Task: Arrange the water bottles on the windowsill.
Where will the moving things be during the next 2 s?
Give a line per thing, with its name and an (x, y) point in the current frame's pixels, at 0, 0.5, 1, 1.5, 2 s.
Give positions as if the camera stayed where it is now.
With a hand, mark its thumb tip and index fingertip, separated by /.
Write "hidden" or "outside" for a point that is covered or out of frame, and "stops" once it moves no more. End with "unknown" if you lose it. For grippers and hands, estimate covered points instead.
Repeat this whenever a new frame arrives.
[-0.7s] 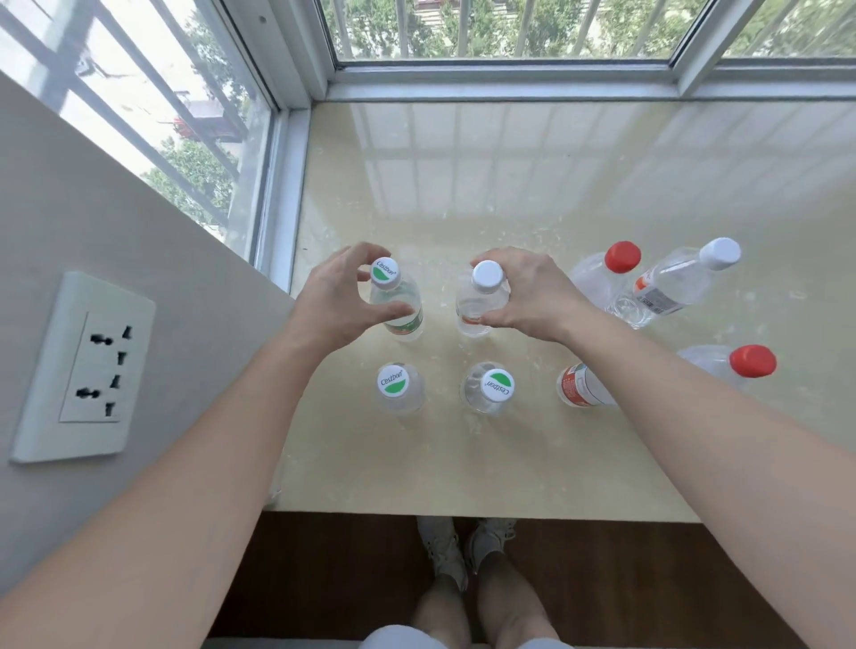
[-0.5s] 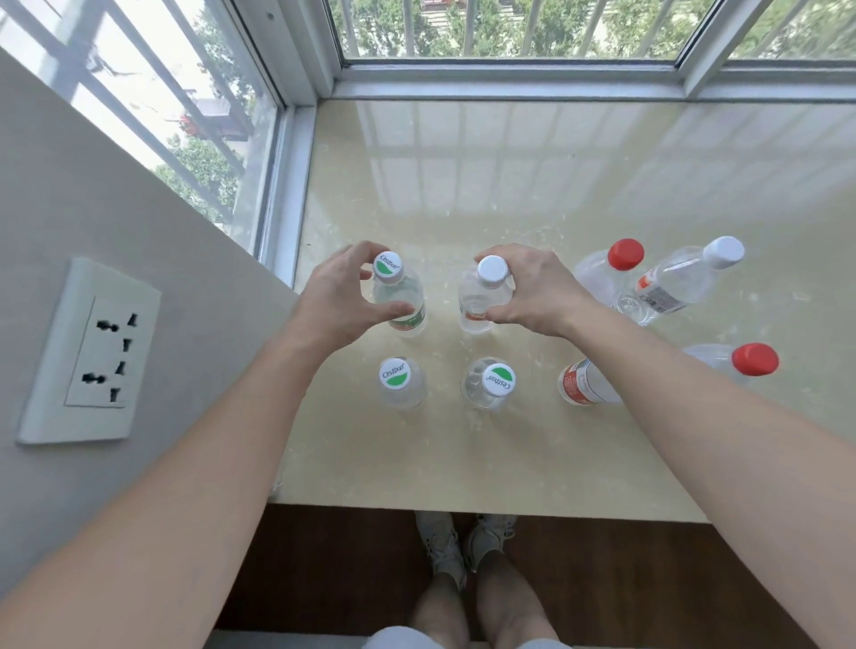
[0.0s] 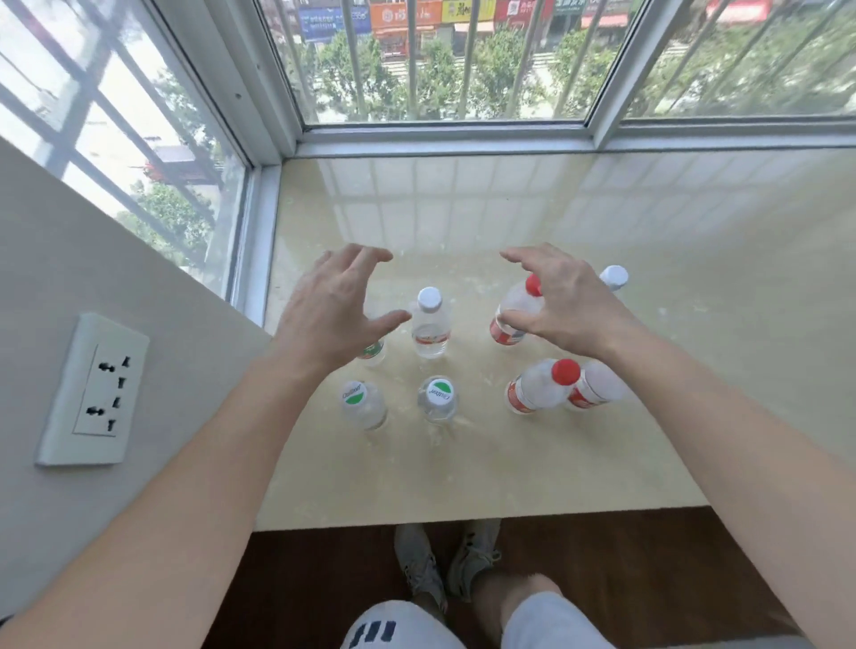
clear water bottle with red cap: (516, 310) (516, 310) (516, 310) (532, 301) (532, 307)
clear water bottle with white cap: (605, 285) (605, 285) (605, 285) (596, 303) (595, 303)
left hand: (406, 314)/(386, 259) (538, 310)/(521, 264) (552, 315)/(534, 274) (546, 313)/(539, 281) (550, 319)/(542, 283)
right hand: (503, 318)/(504, 256) (651, 307)/(643, 261) (612, 320)/(586, 280) (587, 328)/(594, 296) (589, 327)/(592, 297)

